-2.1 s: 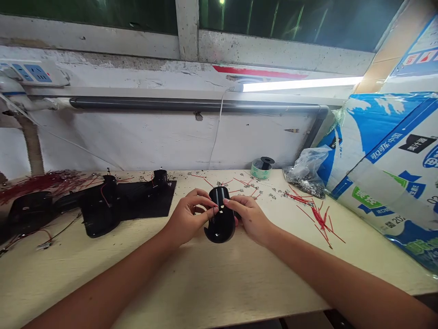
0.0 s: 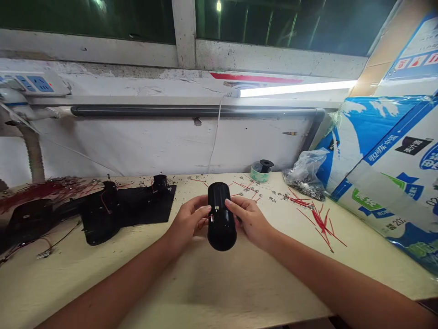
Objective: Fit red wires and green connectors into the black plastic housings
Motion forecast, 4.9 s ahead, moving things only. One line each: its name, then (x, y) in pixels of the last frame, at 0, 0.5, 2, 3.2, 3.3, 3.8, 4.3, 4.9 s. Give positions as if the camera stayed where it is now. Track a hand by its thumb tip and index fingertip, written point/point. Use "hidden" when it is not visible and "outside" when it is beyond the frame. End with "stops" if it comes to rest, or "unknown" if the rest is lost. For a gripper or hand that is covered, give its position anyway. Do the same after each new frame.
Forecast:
glossy black plastic housing: (221, 216) (219, 215) (221, 222) (218, 215) (219, 215) (222, 220) (223, 221) (222, 224)
small green-handled tool: hidden (238, 200) (234, 211) (237, 197) (236, 196) (228, 222) (230, 221) (230, 226)
left hand: (213, 205)/(215, 198) (216, 206)/(217, 207) (218, 215)/(218, 216) (215, 209)/(218, 212) (216, 209)/(218, 211) (220, 212)/(218, 215) (222, 212)/(220, 217) (222, 215)/(219, 222)
right hand: (225, 200)/(228, 214) (229, 205)/(232, 197) (217, 212)/(217, 210) (231, 197)/(229, 193) (231, 195)/(231, 191) (219, 210)/(223, 212) (220, 211)/(229, 214) (217, 214)/(227, 218)

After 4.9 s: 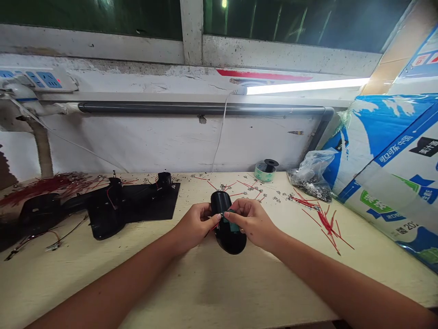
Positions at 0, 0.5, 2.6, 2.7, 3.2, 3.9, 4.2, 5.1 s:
glossy black plastic housing: (227, 223) (227, 224) (215, 213) (215, 213) (217, 212) (211, 211) stops
small green-handled tool: (235, 225) (234, 225) (244, 202) (243, 202) (245, 202) (250, 203) stops
left hand: (227, 213)/(224, 221) (227, 215)/(225, 220) (219, 203)/(219, 205) (219, 203)/(219, 204) (216, 206)/(220, 201) (211, 201)/(212, 197) stops
right hand: (222, 213)/(232, 217) (221, 214)/(231, 218) (238, 192)/(242, 200) (238, 192)/(243, 199) (240, 191)/(244, 198) (242, 203)/(240, 200) (240, 202)/(237, 201) (243, 202)/(240, 205)

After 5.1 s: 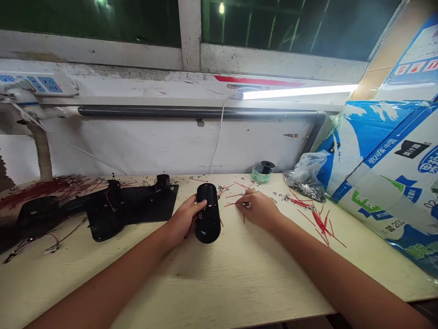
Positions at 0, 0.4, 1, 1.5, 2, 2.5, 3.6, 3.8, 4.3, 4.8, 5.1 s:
glossy black plastic housing: (207, 213) (208, 213) (207, 210) (208, 218) (212, 224) stops
small green-handled tool: (246, 205) (245, 197) (257, 188) (249, 196) (248, 205) (236, 219) (228, 208) stops
red wire with metal contact: (233, 204) (232, 203) (234, 203) (232, 203) (227, 201) (216, 213) (216, 216) stops
left hand: (209, 200)/(211, 201) (211, 200)/(212, 201) (208, 197)/(208, 197) (213, 204)/(210, 194) (210, 203)/(207, 191) (210, 194)/(211, 197) (219, 217)/(217, 227) stops
right hand: (240, 203)/(237, 206) (240, 194)/(238, 197) (246, 181)/(248, 185) (238, 189)/(239, 194) (233, 198)/(232, 198) (222, 215)/(218, 215) (220, 207)/(223, 214) (218, 209)/(222, 216) (217, 211)/(224, 220) stops

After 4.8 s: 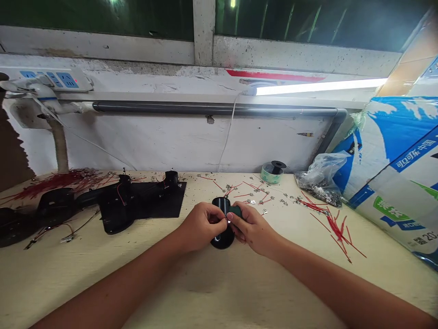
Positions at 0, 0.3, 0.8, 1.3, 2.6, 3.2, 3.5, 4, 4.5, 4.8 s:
small green-handled tool: (235, 212) (236, 211) (238, 215) (242, 211) stops
red wire with metal contact: (228, 220) (229, 219) (227, 210) (226, 209) (223, 214) stops
left hand: (228, 220)/(227, 229) (229, 219)/(228, 228) (230, 209)/(224, 214) (229, 205)/(223, 208) (229, 214)/(228, 216) (228, 215)/(231, 217) (228, 214)/(228, 214) (229, 215)/(228, 218) (230, 217)/(230, 217) (229, 214)/(228, 218)
right hand: (227, 212)/(234, 220) (227, 210)/(236, 220) (231, 206)/(235, 220) (237, 200)/(234, 206) (232, 210)/(233, 216) stops

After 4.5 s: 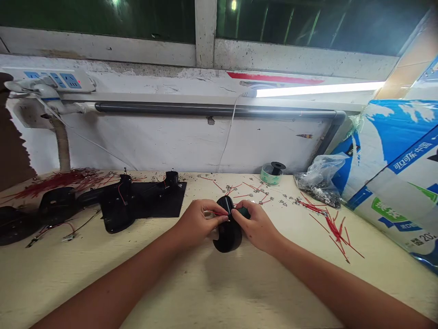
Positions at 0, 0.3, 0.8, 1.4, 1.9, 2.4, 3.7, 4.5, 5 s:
glossy black plastic housing: (227, 225) (226, 224) (226, 225) (227, 218) (227, 216) (220, 215) (222, 221) stops
small green-handled tool: (243, 213) (243, 213) (243, 213) (245, 208) (245, 207) (238, 205) (235, 225) stops
red wire with metal contact: (224, 217) (224, 215) hidden hidden hidden hidden (236, 208) stops
left hand: (230, 217)/(230, 216) (228, 213)/(227, 218) (229, 215)/(228, 219) (226, 210)/(227, 202) (230, 206)/(229, 205) (225, 201)/(225, 201) (229, 208)/(228, 204) stops
right hand: (231, 209)/(234, 214) (231, 209)/(235, 215) (230, 211)/(237, 216) (233, 204)/(236, 211) (233, 202)/(236, 209) (236, 201)/(236, 198) (227, 211)/(233, 215) (230, 206)/(234, 211) (227, 208)/(232, 213)

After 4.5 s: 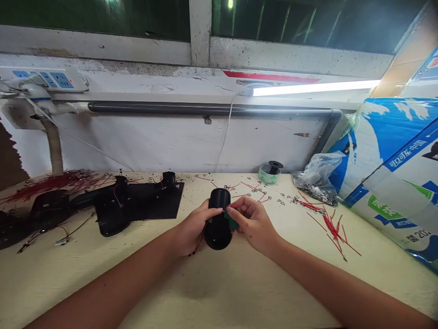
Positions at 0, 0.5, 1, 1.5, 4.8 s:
left hand: (225, 208)/(227, 203) (226, 210)/(226, 203) (227, 211)/(227, 203) (223, 209)/(224, 205) (202, 194)/(203, 191)

